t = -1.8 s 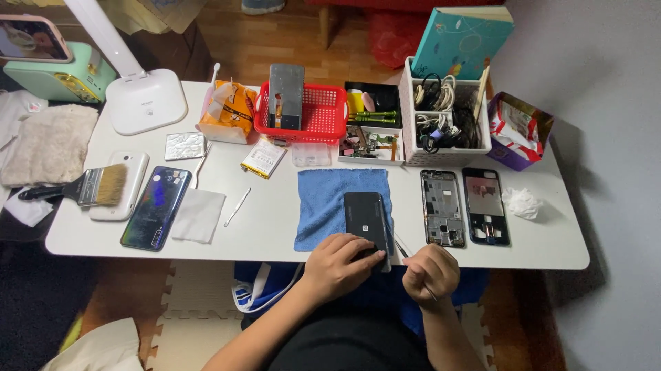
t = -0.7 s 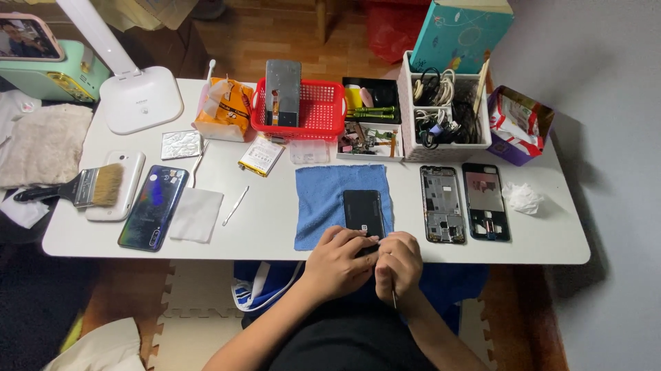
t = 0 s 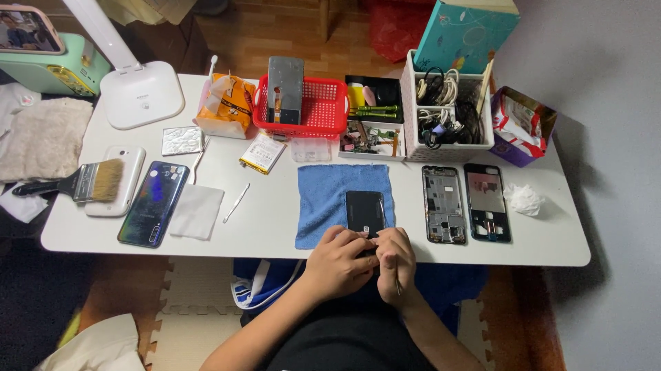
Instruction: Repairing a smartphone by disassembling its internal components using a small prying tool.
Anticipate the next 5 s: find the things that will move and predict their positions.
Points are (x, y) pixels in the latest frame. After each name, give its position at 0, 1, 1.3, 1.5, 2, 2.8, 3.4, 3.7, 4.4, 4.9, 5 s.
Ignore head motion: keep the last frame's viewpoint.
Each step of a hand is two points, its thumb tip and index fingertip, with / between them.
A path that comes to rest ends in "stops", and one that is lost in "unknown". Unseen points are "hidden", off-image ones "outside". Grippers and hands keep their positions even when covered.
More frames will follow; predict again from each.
dark blue phone back cover: (366, 221) (365, 221) (371, 230) (356, 208) (321, 92) stops
thin black-handled prying tool: (393, 266) (387, 242) (401, 233) (419, 234) (425, 241) (414, 251) (285, 229) (266, 193) (278, 196) (270, 193) (270, 193)
left hand: (375, 261)/(378, 261) (373, 263)/(384, 260) (366, 264)/(384, 263) (341, 212)/(357, 212) (324, 75)/(329, 54) (395, 243)/(408, 206) (275, 236)/(277, 235) (250, 217)/(250, 218) (265, 217)/(261, 229) (262, 214)/(256, 224) (262, 214)/(256, 222)
right hand: (390, 255)/(381, 265) (420, 230)/(382, 247) (454, 235)/(415, 234) (454, 227)/(423, 224) (447, 223)/(415, 227) (448, 235)/(417, 220) (346, 272)/(348, 231) (345, 259)/(347, 237) (337, 252)/(346, 237) (343, 262)/(344, 245) (357, 240)/(356, 223)

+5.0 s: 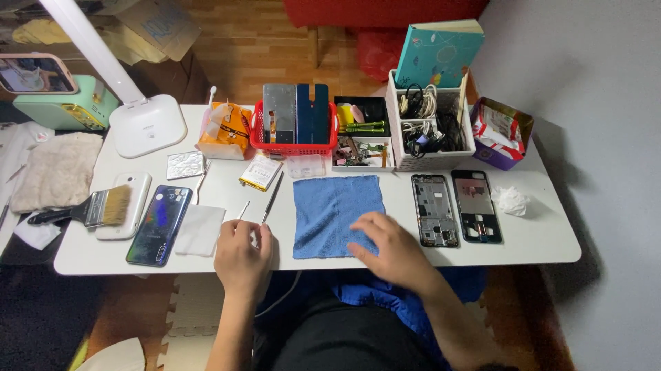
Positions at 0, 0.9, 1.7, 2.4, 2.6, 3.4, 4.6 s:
phone circuit board with wired sub-board: (350, 150) (352, 131) (364, 143) (334, 198) (339, 197) (346, 196) (367, 244)
left hand: (261, 226)/(256, 234) (264, 224)/(260, 233) (266, 225)/(262, 235) (310, 226)/(303, 203) (337, 228)/(341, 196) (264, 215)/(280, 220) (322, 235)/(323, 236)
right hand: (351, 245)/(350, 230) (356, 139)/(356, 118) (375, 148)/(364, 125) (346, 203)/(334, 186) (353, 196)/(342, 182) (363, 199)/(353, 181) (370, 225)/(362, 219)

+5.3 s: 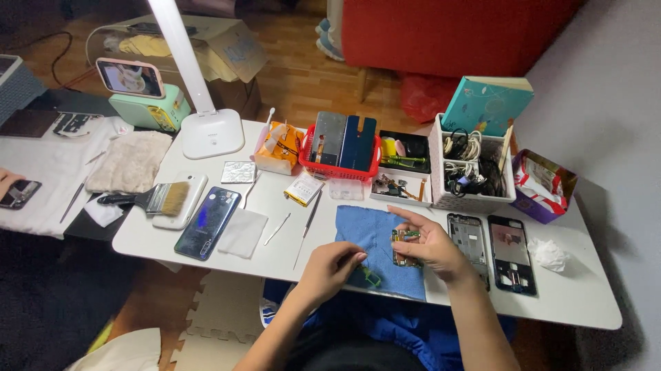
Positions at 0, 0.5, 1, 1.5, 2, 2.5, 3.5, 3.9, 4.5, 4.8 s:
phone circuit board with wired sub-board: (406, 247) (402, 249) (392, 247) (398, 230) (408, 217) (415, 212) (394, 262) (388, 257) (401, 243) (400, 242)
left hand: (364, 258)/(365, 258) (362, 255)/(364, 256) (360, 254)/(363, 256) (349, 242)/(351, 245) (361, 250)/(362, 252) (370, 257)/(370, 255) (344, 234)/(346, 230) stops
right hand: (393, 248)/(389, 210) (388, 252)/(403, 203) (387, 247)/(395, 207) (408, 225)/(416, 207) (415, 224)/(427, 207) (419, 224)/(432, 202) (398, 263)/(397, 232) (395, 256)/(395, 237) (407, 236)/(418, 205) (407, 234)/(414, 212)

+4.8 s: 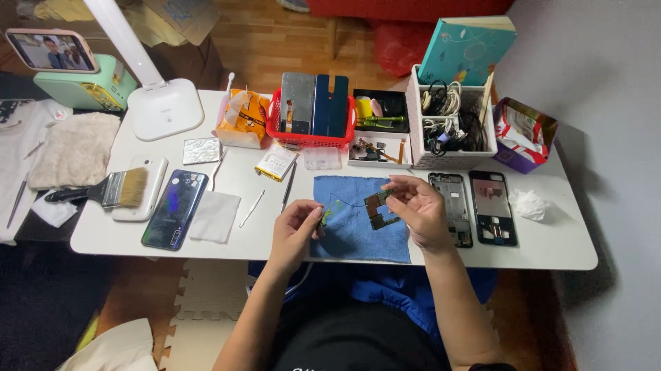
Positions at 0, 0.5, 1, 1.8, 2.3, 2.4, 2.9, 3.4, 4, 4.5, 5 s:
phone circuit board with wired sub-board: (380, 209) (385, 213) (396, 206) (394, 195) (386, 184) (385, 183) (385, 180) (372, 196) stops
left hand: (321, 209)/(322, 206) (306, 199)/(308, 197) (323, 209)/(324, 205) (325, 209)/(326, 206) (327, 209)/(328, 206) (327, 209)/(327, 206) (331, 215)/(329, 206) (341, 220)/(338, 210) (346, 223)/(345, 218) (343, 224)/(345, 218) (348, 230)/(359, 227)
right hand: (387, 200)/(393, 176) (391, 204)/(393, 190) (406, 195)/(409, 187) (410, 205)/(409, 192) (374, 203)/(375, 190) (375, 202)/(374, 191) (381, 198)/(372, 187) (388, 193)/(387, 183) (377, 200)/(368, 193) (364, 212)/(358, 209) (372, 208)/(367, 205)

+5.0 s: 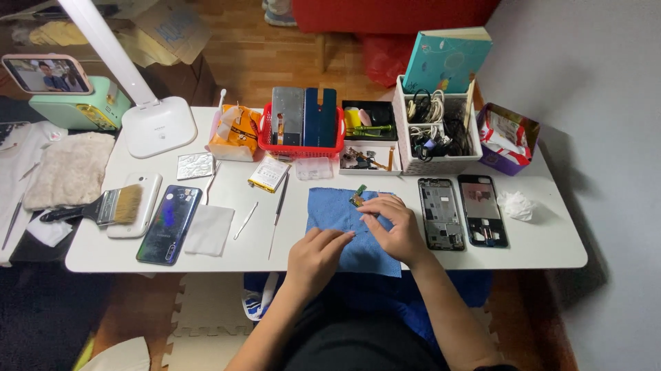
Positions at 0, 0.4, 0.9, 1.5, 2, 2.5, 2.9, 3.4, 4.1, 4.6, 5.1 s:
thin black-handled prying tool: (279, 213) (279, 213) (279, 213) (279, 213) (279, 213) (279, 213) (279, 213) (274, 230) (279, 239) (350, 237) (282, 225)
blue cleaning cloth: (354, 229) (354, 229) (354, 229) (354, 229) (354, 229) (354, 229) (354, 229) (354, 229) (354, 229) (371, 236) (356, 232)
left hand: (341, 238)/(352, 234) (339, 244)/(350, 239) (356, 253)/(351, 245) (361, 260)/(349, 242) (355, 265)/(348, 234) (288, 242)/(282, 234) (293, 261)/(277, 234) (274, 276)/(271, 254) (256, 281)/(262, 277) (322, 261)/(315, 255) (253, 251)/(245, 249)
right hand: (364, 215)/(359, 212) (377, 206)/(367, 204) (374, 207)/(367, 203) (382, 230)/(373, 223) (384, 231)/(376, 226) (384, 230)/(375, 226) (384, 229)/(375, 226) (384, 230)/(374, 225) (384, 231)/(374, 226) (387, 246)/(374, 228) (377, 242)/(364, 235)

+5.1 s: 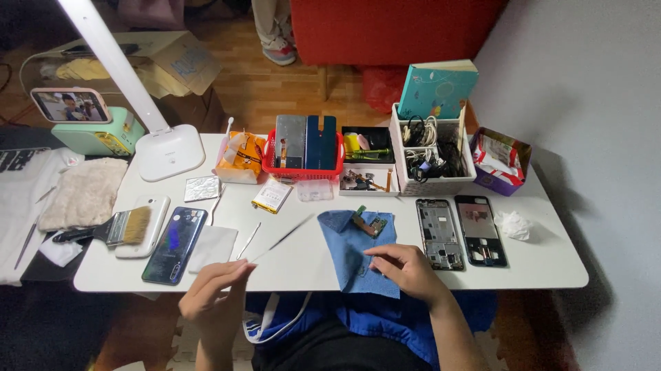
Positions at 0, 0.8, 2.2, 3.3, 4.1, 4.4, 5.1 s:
thin black-handled prying tool: (281, 240) (386, 263) (389, 251) (402, 242) (398, 251) (401, 250) (416, 240)
left hand: (255, 269)/(247, 267) (336, 269)/(337, 269) (327, 257)/(323, 255) stops
right hand: (375, 262)/(363, 255) (405, 262)/(379, 235) (399, 243)/(382, 248) (409, 239)/(394, 236) (400, 246)/(392, 254) (401, 244)/(392, 252) (419, 236)/(408, 238)

